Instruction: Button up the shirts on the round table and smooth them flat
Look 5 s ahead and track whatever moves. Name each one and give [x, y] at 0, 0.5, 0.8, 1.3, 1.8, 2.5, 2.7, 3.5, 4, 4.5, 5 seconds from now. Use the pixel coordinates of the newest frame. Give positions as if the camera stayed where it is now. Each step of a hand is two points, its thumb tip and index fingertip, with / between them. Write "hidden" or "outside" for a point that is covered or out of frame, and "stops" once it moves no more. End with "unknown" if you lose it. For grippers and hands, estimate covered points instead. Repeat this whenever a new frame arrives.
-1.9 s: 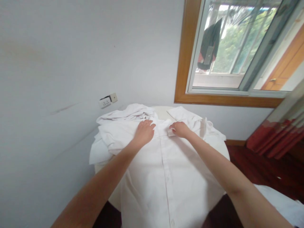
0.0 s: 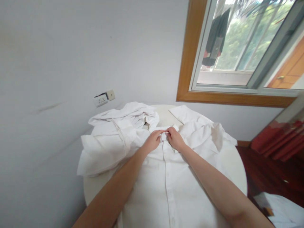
left hand: [160, 137]/[166, 132] [161, 135]/[164, 133] [162, 136]/[165, 133] [162, 135]/[163, 134] [162, 136]/[164, 135] [156, 133]/[157, 132] [154, 123]/[155, 124] [157, 139]/[159, 135] [158, 142]/[161, 135] [160, 141]/[164, 139] [163, 142]/[166, 139]
right hand: [169, 134]/[166, 133] [169, 133]/[167, 133] [169, 133]/[167, 133] [168, 136]/[164, 135] [166, 138]/[162, 132] [172, 130]/[170, 130] [171, 124]/[169, 123] [167, 143]/[159, 138] [165, 142]/[160, 140] [168, 139]/[164, 137] [169, 137]/[165, 132]

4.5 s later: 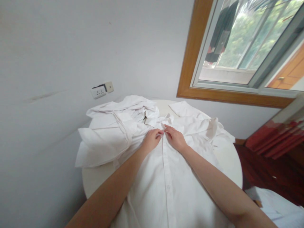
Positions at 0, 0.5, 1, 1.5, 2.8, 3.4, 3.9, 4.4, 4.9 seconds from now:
white button-up shirt: [166, 167] [166, 167] [166, 166] [166, 166] [166, 166] [166, 167] [165, 166] [165, 168] [176, 158]
left hand: [160, 136]/[163, 134] [163, 137]/[165, 134] [163, 135]/[166, 133] [161, 135]/[163, 135] [161, 137]/[163, 140] [161, 136]/[162, 137] [154, 129]/[154, 126] [154, 132]/[148, 131] [153, 118]/[145, 110]
right hand: [168, 134]/[163, 132] [168, 132]/[164, 127] [169, 132]/[166, 128] [168, 137]/[163, 133] [166, 139]/[164, 140] [167, 140]/[165, 139] [171, 131]/[171, 125] [177, 130]/[180, 130] [192, 109]/[191, 109]

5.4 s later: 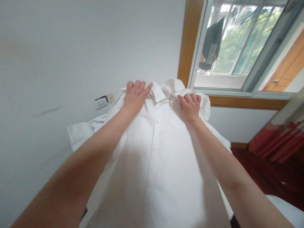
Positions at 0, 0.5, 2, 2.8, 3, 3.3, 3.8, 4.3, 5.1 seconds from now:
white button-up shirt: [156, 149] [158, 160] [163, 160] stops
left hand: [148, 93]/[150, 85] [156, 140]/[157, 135] [161, 141]/[161, 139] [159, 141]/[161, 139] stops
right hand: [180, 101]/[178, 97] [172, 119]/[171, 118] [164, 142]/[163, 143] stops

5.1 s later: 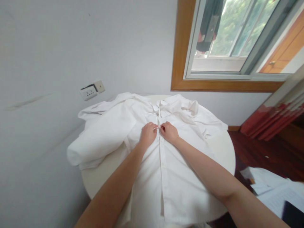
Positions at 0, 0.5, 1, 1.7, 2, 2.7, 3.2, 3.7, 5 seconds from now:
left hand: [156, 128]/[158, 127] [156, 129]/[157, 127] [156, 129]/[157, 128] [156, 129]/[158, 128] [158, 129]/[159, 128] [157, 128]/[158, 128] [156, 128]/[158, 127] [155, 132]/[158, 132] [160, 146]/[160, 147]
right hand: [161, 128]/[161, 129] [160, 127]/[160, 127] [159, 126]/[160, 127] [160, 126]/[161, 126] [161, 125]/[161, 127] [160, 130]/[160, 127] [163, 128]/[161, 126] [165, 133]/[162, 129] [161, 151]/[164, 147]

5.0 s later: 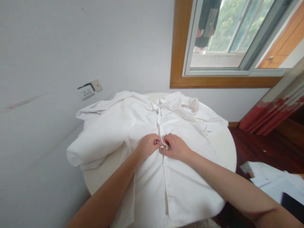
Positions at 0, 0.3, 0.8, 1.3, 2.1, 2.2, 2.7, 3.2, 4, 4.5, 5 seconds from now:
right hand: [162, 149]/[165, 145] [167, 146]/[168, 149] stops

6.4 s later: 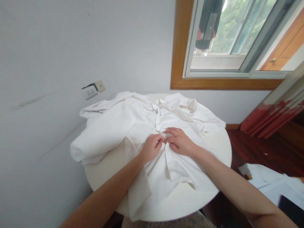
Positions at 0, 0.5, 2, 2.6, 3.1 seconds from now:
left hand: [160, 143]/[164, 142] [166, 145]/[168, 145] [168, 144]/[168, 148] [167, 142]/[166, 148] [167, 145]/[169, 146]
right hand: [173, 143]/[165, 143] [171, 140]/[169, 144] [168, 148]/[170, 147] [168, 146]/[169, 145] [171, 145]/[170, 146]

